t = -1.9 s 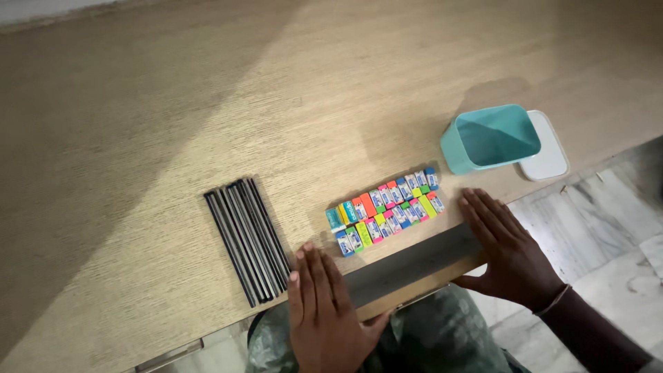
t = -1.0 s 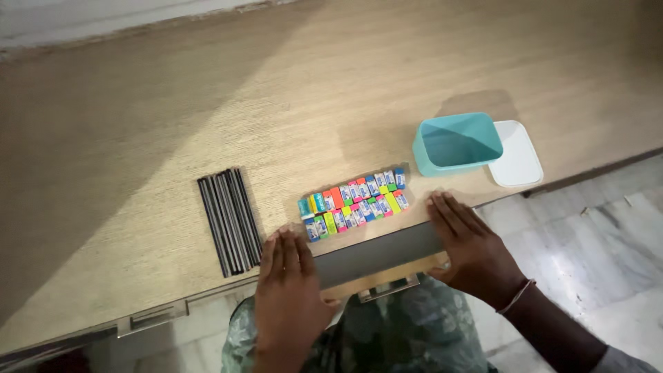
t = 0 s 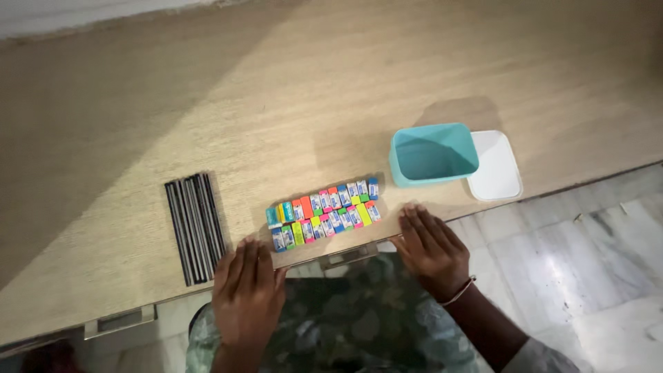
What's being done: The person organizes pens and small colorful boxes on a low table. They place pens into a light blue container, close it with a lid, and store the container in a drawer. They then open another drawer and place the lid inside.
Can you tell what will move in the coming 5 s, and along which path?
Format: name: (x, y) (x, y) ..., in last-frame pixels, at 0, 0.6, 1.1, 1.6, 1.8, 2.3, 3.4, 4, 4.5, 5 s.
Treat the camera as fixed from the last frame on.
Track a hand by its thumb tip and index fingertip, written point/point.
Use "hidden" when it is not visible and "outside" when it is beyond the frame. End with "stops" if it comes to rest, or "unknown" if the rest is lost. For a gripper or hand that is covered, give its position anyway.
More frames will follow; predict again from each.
small orange eraser in printed sleeve: (373, 211) (373, 211) (376, 209) (380, 219) (384, 223) (394, 210) hidden hidden hidden (401, 169)
left hand: (281, 264)/(261, 244) (284, 265)/(264, 244) (286, 266)/(266, 243) (285, 267)/(266, 242) (285, 269)/(266, 243) (284, 271)/(266, 245) (285, 269)/(267, 242) (287, 270)/(270, 240) (287, 271)/(269, 244) (295, 271)/(269, 242)
right hand: (393, 230)/(403, 212) (392, 236)/(407, 209) (385, 244)/(378, 201) (385, 243)/(376, 215) (386, 240)/(380, 218) (396, 225)/(390, 203) (415, 150)/(401, 136) (412, 156)/(401, 142) (412, 165)/(405, 148) (385, 222)/(385, 206)

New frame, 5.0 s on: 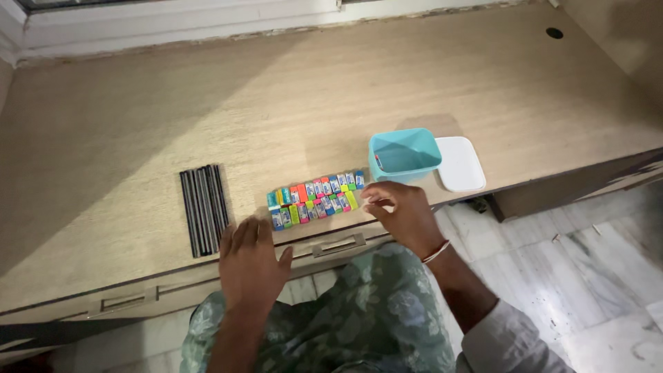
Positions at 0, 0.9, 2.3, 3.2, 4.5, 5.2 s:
small neon yellow eraser: (351, 200) (349, 201) (383, 180) (388, 160) (382, 160) (381, 160)
left hand: (288, 249)/(266, 221) (357, 217)/(345, 195) (375, 187)/(382, 176) (376, 154)/(384, 150) (369, 146)/(377, 139) (372, 139)/(376, 139)
right hand: (365, 204)/(365, 190) (363, 210)/(357, 197) (389, 184)/(385, 176) (400, 151)/(392, 149) (387, 157)/(381, 150) (393, 156)/(384, 152)

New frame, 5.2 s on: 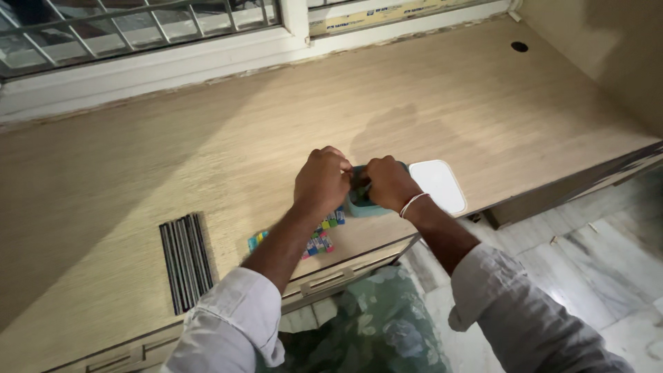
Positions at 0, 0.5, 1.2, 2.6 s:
left hand: (348, 175)/(351, 173) (349, 175)/(352, 173) (349, 179)/(352, 179) (318, 228)/(323, 225)
right hand: (373, 186)/(364, 182) (378, 185)/(375, 184) (374, 187)/(367, 184) (340, 251)/(336, 242)

